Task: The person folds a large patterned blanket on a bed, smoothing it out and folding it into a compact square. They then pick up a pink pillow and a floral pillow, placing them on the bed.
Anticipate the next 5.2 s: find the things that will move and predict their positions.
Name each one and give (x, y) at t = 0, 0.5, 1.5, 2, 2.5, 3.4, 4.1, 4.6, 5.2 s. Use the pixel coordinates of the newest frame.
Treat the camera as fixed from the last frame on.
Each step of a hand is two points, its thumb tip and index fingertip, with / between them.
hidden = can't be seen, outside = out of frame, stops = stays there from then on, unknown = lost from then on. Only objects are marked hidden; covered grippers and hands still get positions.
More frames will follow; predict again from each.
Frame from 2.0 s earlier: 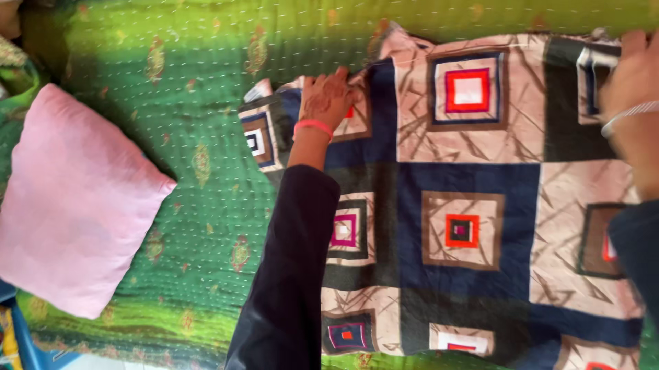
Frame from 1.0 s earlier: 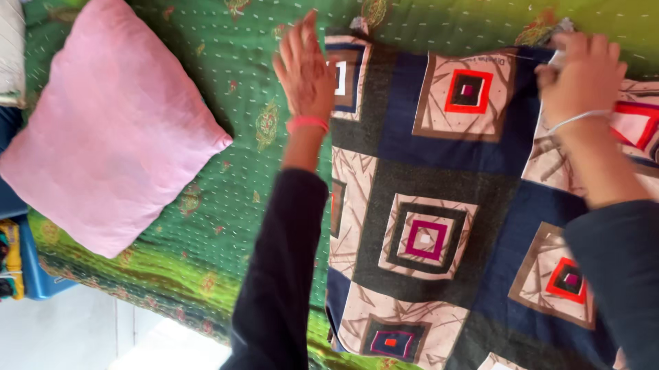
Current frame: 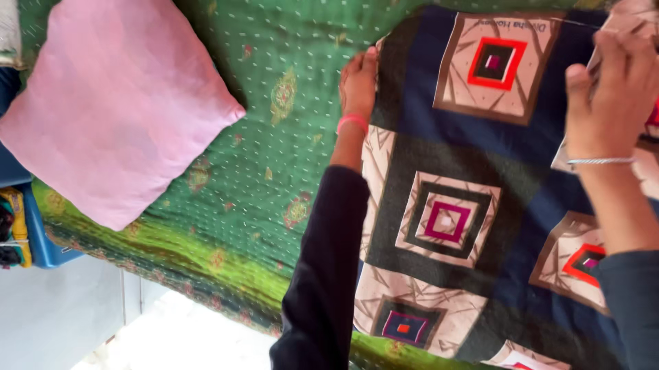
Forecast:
checkered patterned blanket: (505, 190) (518, 232) (585, 338) (582, 362) (519, 336) (458, 356) (468, 345) (548, 366) (598, 314)
left hand: (371, 49)/(375, 63) (440, 289)/(441, 260) (407, 349)/(397, 330) (378, 360)/(365, 351) (370, 355)/(356, 321) (333, 335)/(323, 323) (322, 330)/(315, 320) outside/(419, 366) outside
right hand: (566, 71)/(598, 40) (490, 268)/(520, 243) outside outside outside/(385, 365) outside/(365, 358) outside/(381, 352) outside outside

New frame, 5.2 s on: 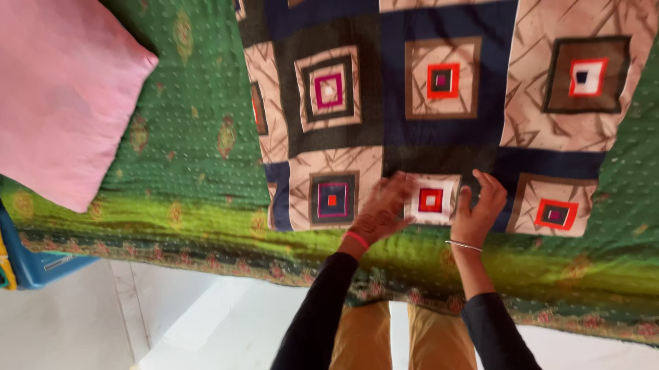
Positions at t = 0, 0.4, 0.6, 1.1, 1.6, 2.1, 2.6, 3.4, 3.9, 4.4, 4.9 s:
checkered patterned blanket: (432, 98) (430, 75) (427, 76) (425, 71) (426, 77) (425, 68) (438, 58) (462, 57) (448, 67) (442, 90) (436, 78)
left hand: (409, 216)/(414, 184) (360, 128)/(366, 101) (375, 108)/(373, 74) (372, 119)/(363, 62) (363, 102)/(367, 81) (315, 98)/(280, 73) (319, 99)/(306, 102) (292, 137)/(269, 139) (363, 98)/(350, 55) (381, 93)/(379, 82) (352, 36)/(333, 30)
right hand: (466, 186)/(476, 173) (389, 112)/(393, 85) (392, 99)/(399, 65) (440, 119)/(445, 52) (454, 90)/(452, 71) (505, 86)/(549, 58) (548, 72)/(555, 74) (629, 106)/(651, 107) (435, 73)/(451, 39) (453, 87)/(445, 69) (452, 34)/(459, 23)

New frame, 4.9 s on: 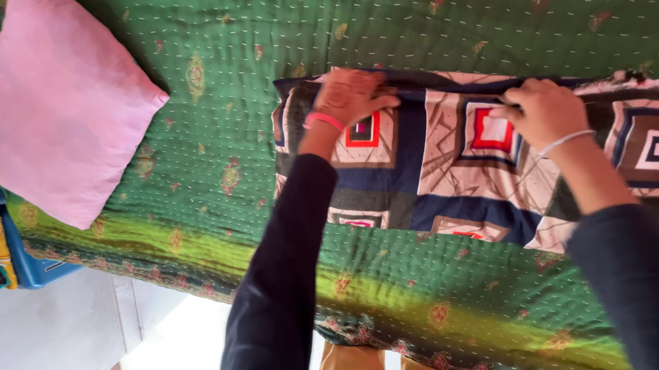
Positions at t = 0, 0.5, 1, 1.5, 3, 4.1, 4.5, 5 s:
checkered patterned blanket: (474, 159) (454, 169) (447, 174) (442, 172) (459, 171) (500, 169) (481, 173) (444, 161)
left hand: (395, 106)/(376, 93) (330, 100)/(316, 71) (325, 110)/(312, 102) (306, 104)/(293, 106) (421, 161)/(422, 131) (545, 213)/(560, 178) (431, 215)/(428, 186) (294, 189)/(268, 178)
right hand: (497, 117)/(507, 105) (460, 115)/(471, 107) (470, 110)/(474, 106) (473, 103)/(484, 103) (444, 166)/(446, 144) (632, 235)/outside (595, 229)/(637, 208) (406, 188)/(431, 153)

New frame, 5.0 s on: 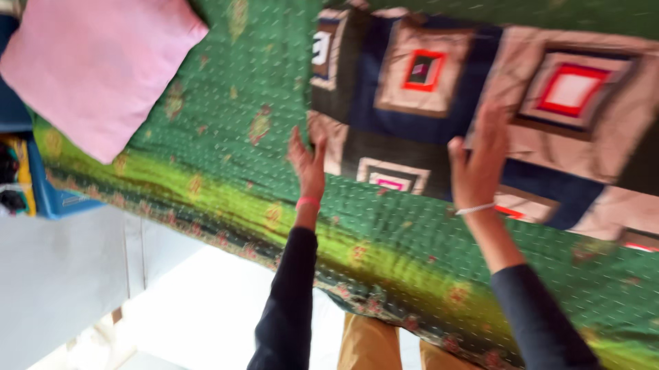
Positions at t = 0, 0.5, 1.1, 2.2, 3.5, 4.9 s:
checkered patterned blanket: (494, 118) (460, 108) (611, 170) outside (650, 237) (122, 268)
left hand: (324, 143)/(297, 129) (365, 152)/(352, 135) outside outside (566, 239)/(501, 210) (72, 341)/(114, 317)
right hand: (452, 139)/(485, 105) (445, 125)/(472, 89) outside outside outside (168, 221)/(201, 190)

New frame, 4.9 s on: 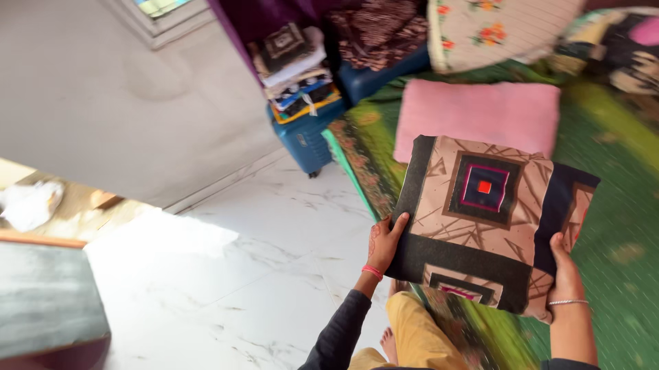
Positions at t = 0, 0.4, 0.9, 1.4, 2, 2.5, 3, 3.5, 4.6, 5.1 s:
checkered patterned blanket: (489, 221) (429, 135) (377, 67) (355, 32) (346, 26) (354, 48) (344, 33) (315, 84) stops
maroon leaf-print cloth: (379, 31) (379, 31) (379, 31) (379, 31) (379, 31) (379, 31) (379, 31) (379, 31) (379, 31) (398, 34)
left hand: (406, 215)/(400, 222) (361, 134)/(360, 145) (322, 78)/(318, 92) (319, 43)/(303, 50) (333, 35)/(319, 11) (342, 44)/(327, 32) (329, 34)/(321, 16) (384, 67)/(384, 50) (409, 87)/(403, 51) (396, 76)/(405, 58)
right hand: (557, 236)/(543, 231) (479, 125)/(473, 131) (421, 45)/(423, 57) (393, 21)/(405, 36) (357, 14)/outside (361, 31)/(354, 24) (359, 22)/(350, 2) (389, 58)/(390, 42) (434, 97)/(432, 97) (444, 111)/(442, 111)

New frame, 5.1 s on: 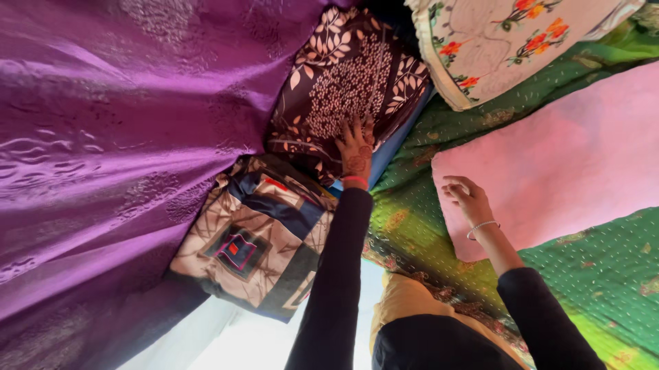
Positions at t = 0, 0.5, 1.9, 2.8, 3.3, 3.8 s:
pink pillow: (551, 159) (551, 159) (551, 159) (458, 136) (329, 91) (291, 99)
maroon leaf-print cloth: (348, 90) (433, 138) (624, 265) stops
left hand: (362, 140)/(367, 114) (422, 193)/(415, 178) (476, 187)/(464, 162) (390, 159)/(372, 140) (315, 133)/(297, 102) (338, 142)/(317, 96)
right hand: (454, 187)/(447, 180) (452, 172)/(431, 167) (544, 222)/(536, 226) (490, 196)/(493, 181) (365, 154)/(368, 139) (390, 47)/(373, 3)

